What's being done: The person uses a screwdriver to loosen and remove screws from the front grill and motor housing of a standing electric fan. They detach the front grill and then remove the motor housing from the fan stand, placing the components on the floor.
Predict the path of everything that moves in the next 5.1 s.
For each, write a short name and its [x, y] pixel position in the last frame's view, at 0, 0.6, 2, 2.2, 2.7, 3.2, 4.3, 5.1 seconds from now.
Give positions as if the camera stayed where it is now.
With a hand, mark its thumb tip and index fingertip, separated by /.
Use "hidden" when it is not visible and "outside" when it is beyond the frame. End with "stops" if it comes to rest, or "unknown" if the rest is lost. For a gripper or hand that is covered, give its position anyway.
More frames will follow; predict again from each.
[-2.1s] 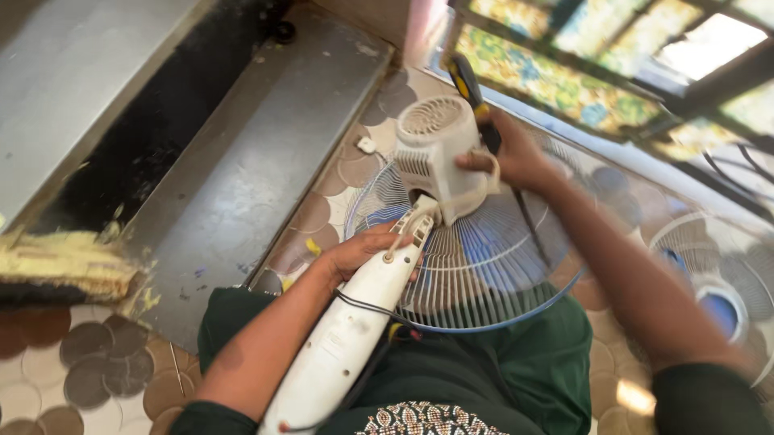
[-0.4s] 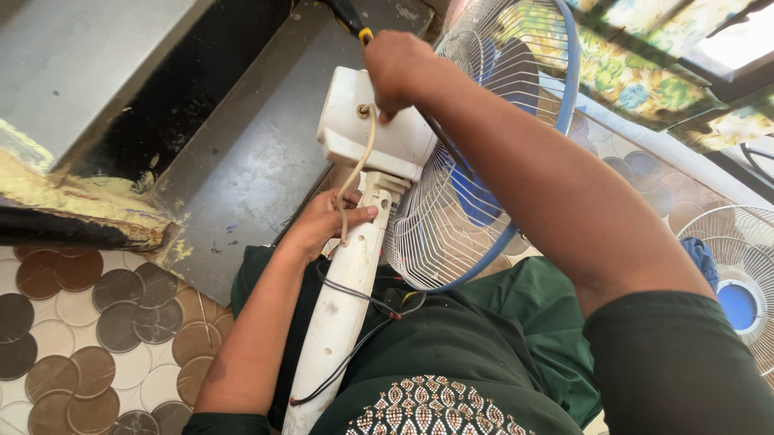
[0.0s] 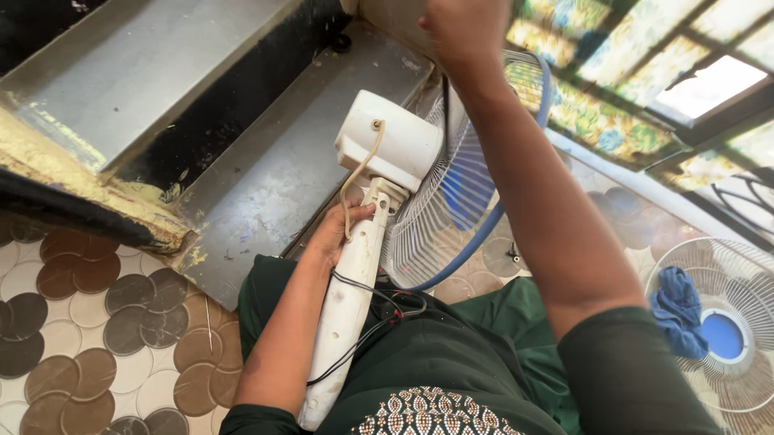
white electric fan with blue blades: [389, 191] [346, 188] [344, 197] [348, 194] [357, 193] [347, 187] [355, 187] [355, 187]
black and yellow screwdriver: [445, 97] [368, 125] [265, 157] [265, 146] [312, 138] [525, 123] [499, 242] [506, 252]
small metal bolt: hidden hidden hidden hidden hidden hidden [433, 209] [470, 232]
left hand: [371, 207]/[375, 204] [339, 199]/[353, 204] [343, 202]/[360, 205] [344, 203]/[362, 205] [355, 204]/[367, 205] [328, 200]/[332, 200] [423, 223]/[433, 208] [484, 226]/[490, 230]
right hand: outside [364, 111]/[389, 93] [262, 156]/[276, 134] [267, 146]/[281, 123] [310, 129]/[332, 105] [546, 99]/[553, 104] [506, 230]/[506, 231] [512, 226]/[496, 225]

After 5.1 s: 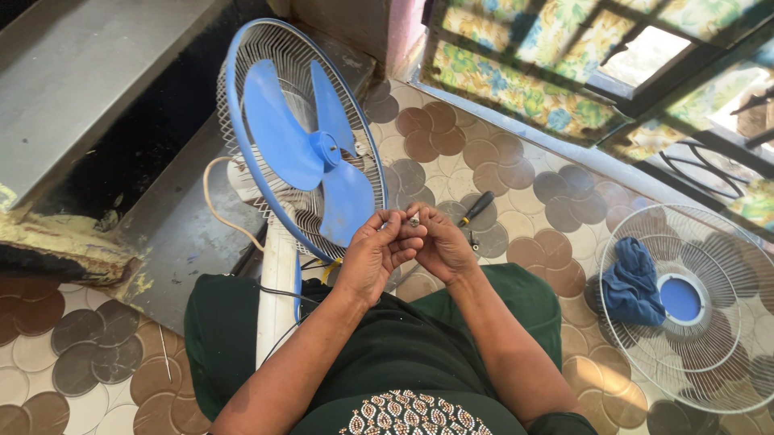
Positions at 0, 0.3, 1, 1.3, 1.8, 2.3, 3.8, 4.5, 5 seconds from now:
white electric fan with blue blades: [288, 193] [288, 193] [288, 193] [285, 199] [270, 205] [285, 199] [407, 149] [385, 181] [377, 199]
small metal bolt: [405, 221] [425, 225] [460, 232] [471, 235] [471, 235] [471, 235] hidden hidden hidden
left hand: [393, 214]/[403, 217] [395, 219]/[400, 218] [429, 248]/[421, 223] [359, 199]/[350, 176] [246, 214]/[239, 215] [290, 236]/[269, 230] [396, 150]/[394, 135] [372, 210]/[370, 197] [319, 269]/[321, 264]
right hand: [427, 211]/[413, 212] [473, 199]/[468, 200] [470, 218]/[478, 214] [355, 252]/[361, 218] [215, 209]/[244, 152] [232, 172]/[260, 162] [453, 232]/[472, 199] [389, 260]/[383, 259] [385, 268]/[376, 271]

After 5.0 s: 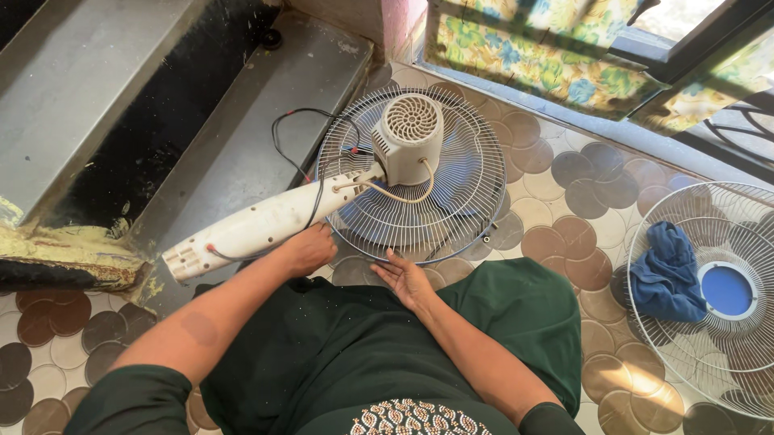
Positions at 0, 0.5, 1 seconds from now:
white electric fan with blue blades: [381, 179] [366, 173] [361, 172]
left hand: [321, 255]/[323, 250] [339, 248]/[345, 245] [348, 182]/[346, 176]
right hand: [391, 252]/[384, 255] [394, 193]/[400, 199] [348, 159]/[354, 107]

